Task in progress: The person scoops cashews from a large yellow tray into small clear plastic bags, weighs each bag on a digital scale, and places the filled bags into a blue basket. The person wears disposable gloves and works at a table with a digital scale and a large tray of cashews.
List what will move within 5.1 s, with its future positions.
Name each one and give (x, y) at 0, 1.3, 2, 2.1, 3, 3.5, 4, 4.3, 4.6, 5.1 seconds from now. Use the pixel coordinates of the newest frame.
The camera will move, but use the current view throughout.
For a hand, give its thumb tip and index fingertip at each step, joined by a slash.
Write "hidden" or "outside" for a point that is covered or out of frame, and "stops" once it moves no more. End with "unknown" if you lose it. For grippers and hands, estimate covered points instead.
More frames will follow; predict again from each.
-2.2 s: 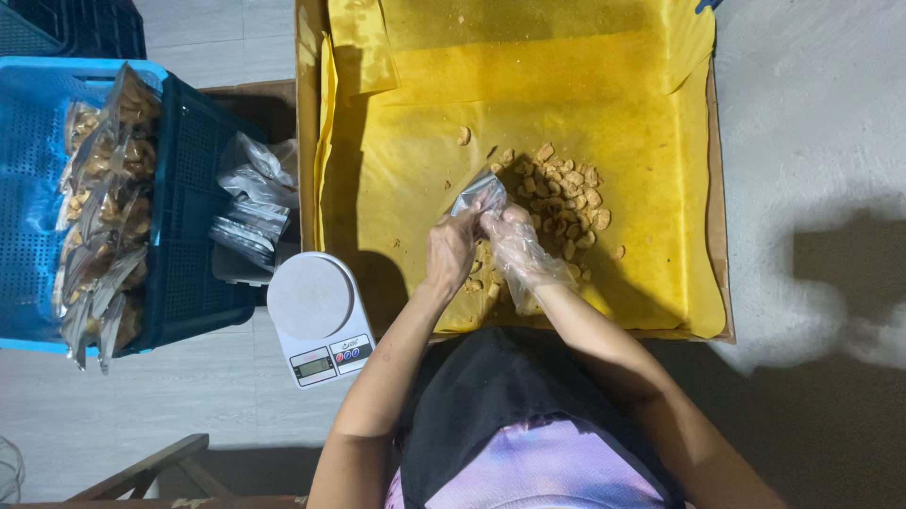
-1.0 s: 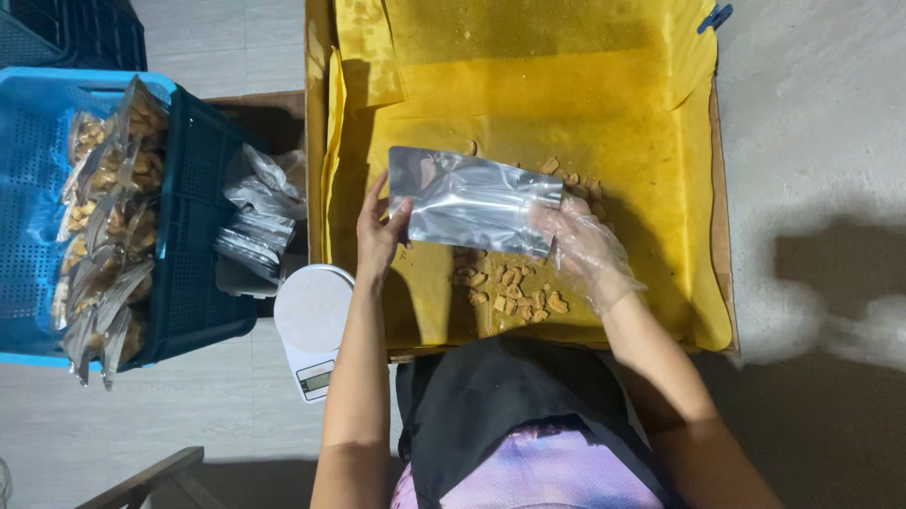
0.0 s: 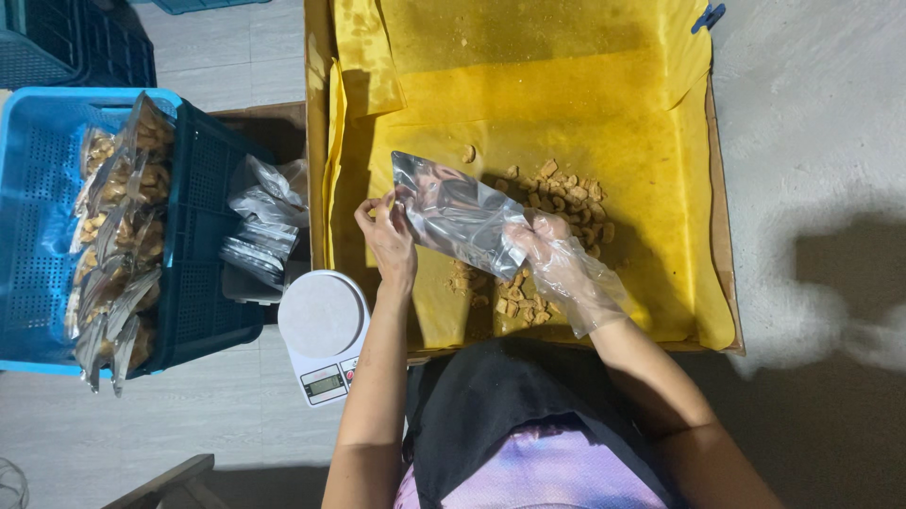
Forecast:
clear and silver plastic pouch: (460, 212) (478, 214) (486, 217) (489, 219) (501, 215) (501, 218) (511, 219) (508, 223) (524, 172) (375, 230)
left hand: (396, 208)/(390, 192) (395, 213)/(403, 198) (433, 207)/(415, 184) (438, 210)/(413, 184) (420, 217)/(423, 198) (432, 217)/(422, 200) (416, 207)/(427, 212) (458, 222)/(461, 214) (473, 206)/(504, 193) (364, 254)/(363, 201)
right hand: (511, 233)/(507, 235) (534, 223)/(531, 213) (533, 229)/(534, 218) (534, 228)/(533, 219) (582, 209)/(566, 204) (555, 229)/(553, 218) (580, 222)/(590, 211) (523, 229)/(517, 219) (524, 187)/(513, 176) (558, 228)/(573, 183)

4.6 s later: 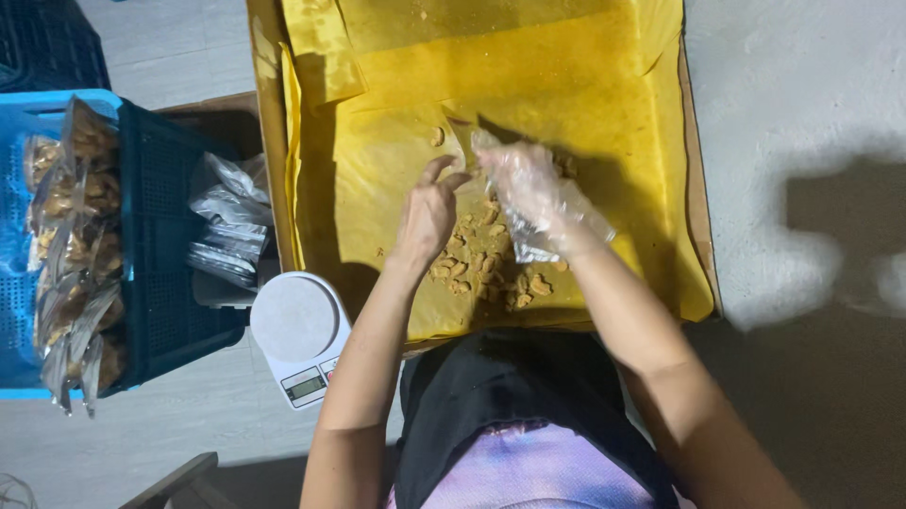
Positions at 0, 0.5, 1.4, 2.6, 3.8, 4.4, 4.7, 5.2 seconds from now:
clear and silver plastic pouch: (484, 153) (341, 230) (386, 256) (385, 233) (492, 225) (418, 217) (433, 224) (485, 224)
handful of cashews: hidden hidden hidden (508, 244) (496, 213) hidden hidden hidden
handful of cashews: hidden hidden hidden hidden hidden hidden (511, 268) (542, 204)
left hand: (439, 193)/(470, 175) (334, 256)/(325, 201) (375, 284)/(370, 234) (387, 254)/(362, 215) (502, 247)/(480, 193) (414, 239)/(404, 202) (424, 241)/(416, 205) (487, 248)/(480, 198)
right hand: (485, 168)/(473, 158) (532, 204)/(543, 155) (485, 234)/(474, 214) (492, 298)/(477, 243) (523, 177)/(529, 167) (521, 301)/(513, 251) (502, 291)/(491, 269) (531, 213)/(541, 187)

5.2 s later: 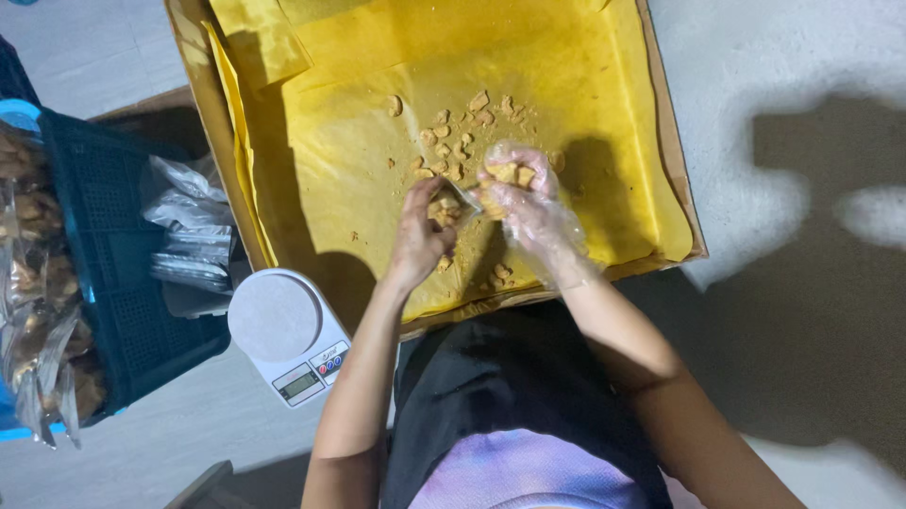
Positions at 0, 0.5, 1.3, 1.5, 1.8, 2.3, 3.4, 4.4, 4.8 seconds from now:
clear and silver plastic pouch: (449, 208) (453, 206) (385, 259) (412, 241) (430, 217) (398, 240) (353, 271) (340, 285) (188, 367)
handful of cashews: hidden hidden (485, 201) (492, 185) (431, 211) hidden hidden hidden hidden
left hand: (453, 233)/(441, 181) (457, 229)/(451, 187) (376, 286)/(369, 239) (409, 270)/(398, 217) (434, 244)/(418, 196) (394, 261)/(382, 220) (354, 318)/(342, 256) (336, 304)/(330, 262) (171, 405)/(144, 361)
right hand: (493, 195)/(501, 165) (488, 193)/(465, 186) (476, 210)/(473, 183) (489, 190)/(485, 159) (441, 205)/(441, 181) (462, 164)/(459, 144) (399, 136)/(407, 128) (420, 226)/(411, 208) (431, 241)/(421, 228)

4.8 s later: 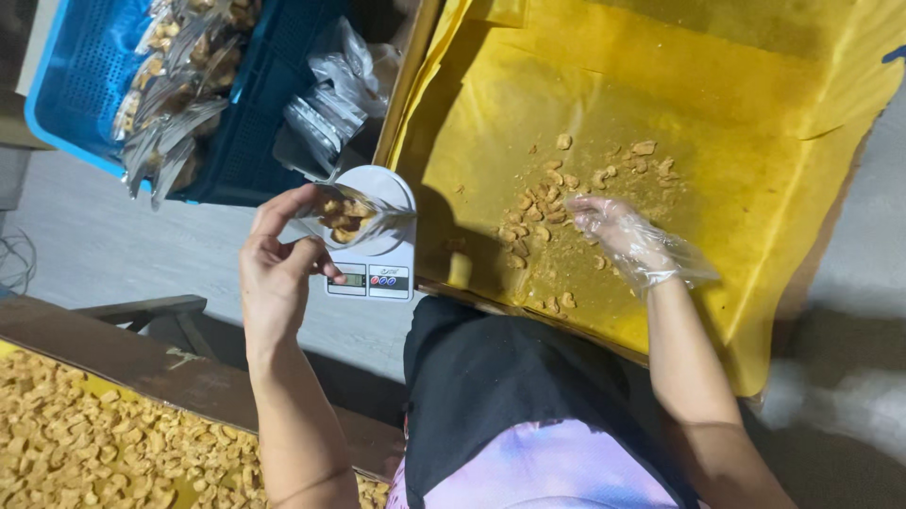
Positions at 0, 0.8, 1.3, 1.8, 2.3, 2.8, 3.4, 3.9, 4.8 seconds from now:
clear and silver plastic pouch: (354, 218) (332, 210) (378, 156) (470, 112) (467, 15) (507, 11) (517, 102) (553, 126) (555, 162)
left hand: (314, 244)/(313, 193) (320, 266)/(266, 186) (347, 148)/(333, 148) (433, 74)/(412, 74) (503, 101)/(440, 14) (513, 121)/(448, 12) (471, 57)/(484, 36) (482, 107)/(492, 79) (490, 142)/(491, 124)
right hand: (571, 223)/(563, 208) (569, 230)/(563, 218) (533, 231)/(523, 217) (532, 175)/(507, 166) (558, 116)/(525, 93) (566, 121)/(547, 87) (596, 148)/(566, 116) (623, 165)/(603, 134) (626, 194)/(606, 175)

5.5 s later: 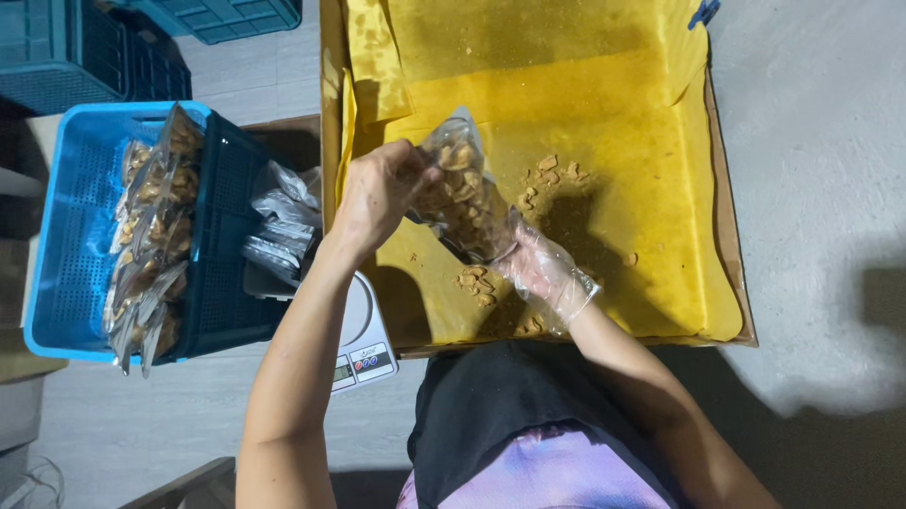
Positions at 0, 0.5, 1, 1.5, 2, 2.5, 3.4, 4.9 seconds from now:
clear and silver plastic pouch: (462, 191) (494, 267) (507, 251) (505, 251) (483, 250) (289, 198) (117, 65) (35, 33)
left hand: (436, 179)/(415, 173) (454, 223)/(440, 225) (461, 219)/(447, 198) (463, 220)/(459, 216) (424, 238)/(421, 220) (248, 181)/(260, 181) (152, 102)/(136, 69) (301, 220)/(305, 222)
right hand: (518, 222)/(493, 213) (490, 204)/(483, 189) (488, 201)/(477, 196) (486, 210)/(476, 204) (466, 212)/(459, 218) (489, 179)/(474, 175) (486, 220)/(484, 218) (445, 190)/(441, 188)

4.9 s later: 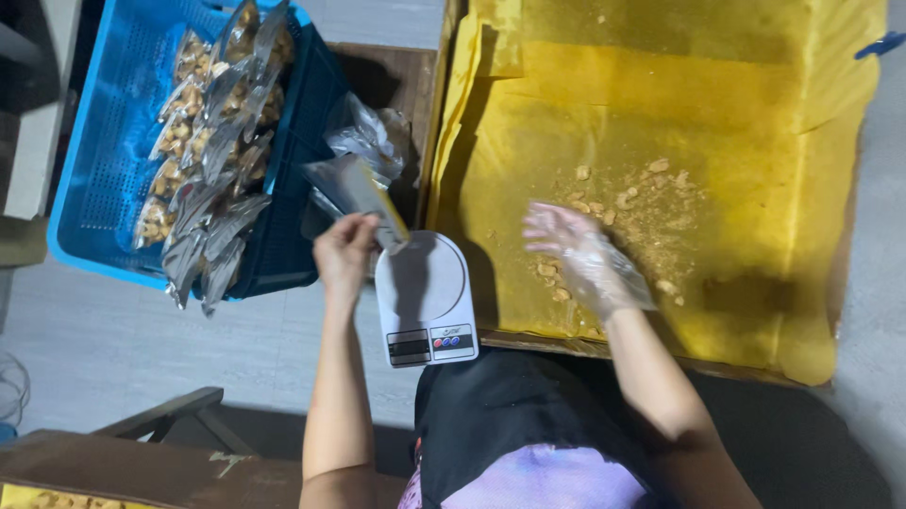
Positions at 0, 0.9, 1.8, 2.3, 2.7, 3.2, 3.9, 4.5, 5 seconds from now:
clear and silver plastic pouch: (357, 201) (525, 203) (531, 184) (519, 180) (519, 197) (522, 194) (531, 188) (543, 204) (533, 211)
left hand: (372, 222)/(374, 223) (534, 237)/(515, 201) (529, 230)/(521, 194) (517, 233)/(511, 193) (510, 232)/(508, 201) (511, 238)/(516, 201) (504, 223)/(481, 184) (459, 206)/(438, 182) (462, 204)/(452, 184)
right hand: (545, 218)/(532, 209) (534, 220)/(525, 209) (541, 221)/(540, 198) (528, 225)/(526, 200) (521, 222)/(510, 228) (526, 212)/(522, 211) (545, 202)/(527, 197) (604, 230)/(604, 217) (591, 239)/(587, 233)

